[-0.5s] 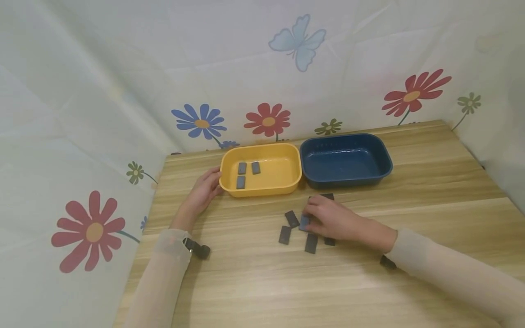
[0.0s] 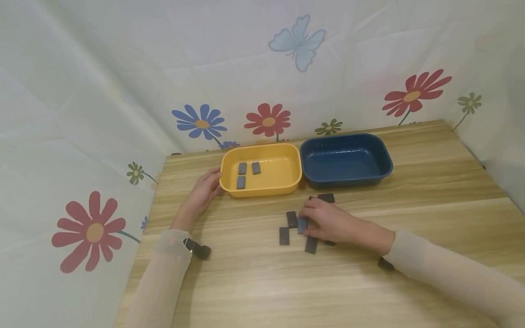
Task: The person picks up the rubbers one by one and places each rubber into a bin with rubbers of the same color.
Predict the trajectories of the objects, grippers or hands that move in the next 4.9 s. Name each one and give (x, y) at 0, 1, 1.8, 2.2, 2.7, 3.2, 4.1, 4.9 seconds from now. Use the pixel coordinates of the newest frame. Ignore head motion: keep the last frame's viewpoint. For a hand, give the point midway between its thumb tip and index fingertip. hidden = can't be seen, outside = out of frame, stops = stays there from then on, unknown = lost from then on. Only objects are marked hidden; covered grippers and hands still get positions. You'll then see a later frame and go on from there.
blue-gray rubber: (302, 225) (287, 195) (255, 170) (254, 176) (255, 178) stops
right hand: (296, 224) (280, 197) (251, 170) (249, 176) (249, 179) (249, 179) (250, 180) (254, 172)

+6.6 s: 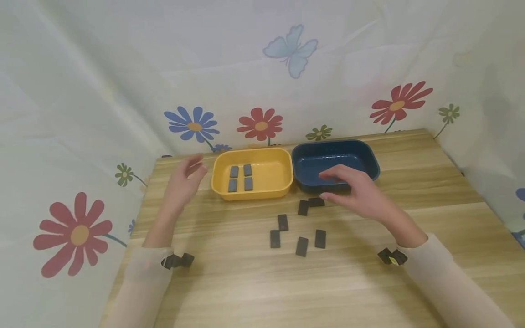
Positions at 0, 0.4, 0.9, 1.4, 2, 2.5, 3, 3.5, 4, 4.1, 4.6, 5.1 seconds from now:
black rubber: (275, 239) (275, 239) (275, 239) (275, 239) (275, 239) (275, 238) (275, 238) (275, 238) (275, 238) (274, 238) (272, 238) (288, 212)
left hand: (202, 160) (241, 170) (268, 191) (278, 220) (269, 228) (267, 236) (268, 236) (270, 235) (270, 236) (269, 236) (268, 236) (283, 212)
right hand: (314, 187) (322, 189) (338, 179) (364, 164) (367, 152) (362, 147) (362, 148) stops

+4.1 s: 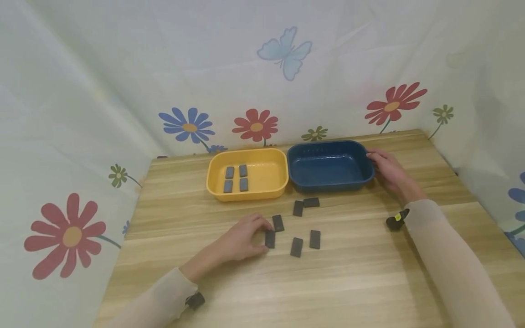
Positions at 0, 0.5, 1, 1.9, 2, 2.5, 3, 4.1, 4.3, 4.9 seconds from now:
black rubber: (270, 239) (267, 239) (283, 213) (307, 160) (308, 158) (310, 158) (312, 159) stops
left hand: (265, 237) (264, 237) (278, 213) (304, 161) (305, 159) (307, 159) (308, 160) (307, 162) stops

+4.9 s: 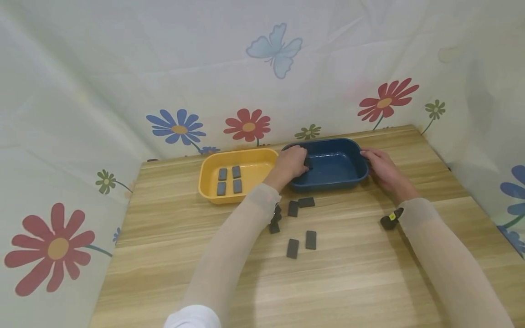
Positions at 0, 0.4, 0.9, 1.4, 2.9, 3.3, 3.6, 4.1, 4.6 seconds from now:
left hand: (300, 164) (300, 163) (303, 155) (284, 169) (269, 222) stops

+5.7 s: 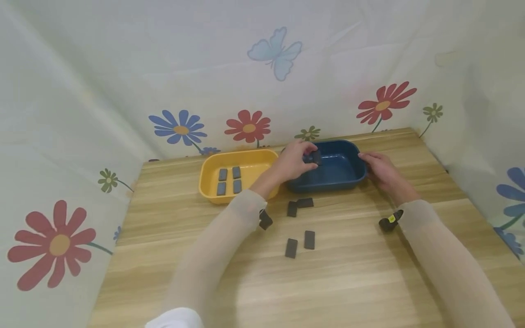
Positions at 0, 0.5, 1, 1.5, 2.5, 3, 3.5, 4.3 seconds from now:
left hand: (310, 158) (315, 158) (314, 159) (312, 161) (311, 162) (314, 145) (284, 130) (298, 194)

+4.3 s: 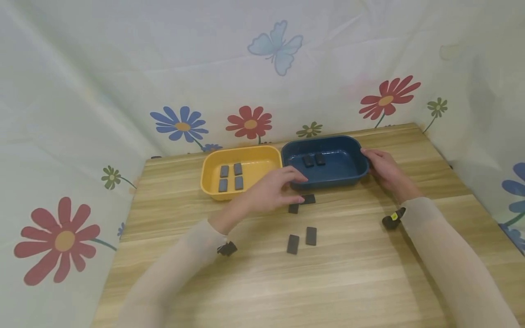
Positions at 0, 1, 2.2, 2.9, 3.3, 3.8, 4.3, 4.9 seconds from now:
black rubber: (294, 208) (293, 206) (308, 193) (329, 149) (333, 148) (331, 153) (330, 157) (330, 158)
left hand: (299, 190) (291, 204) (303, 194) (324, 150) (329, 149) (327, 153) (326, 157) (326, 158)

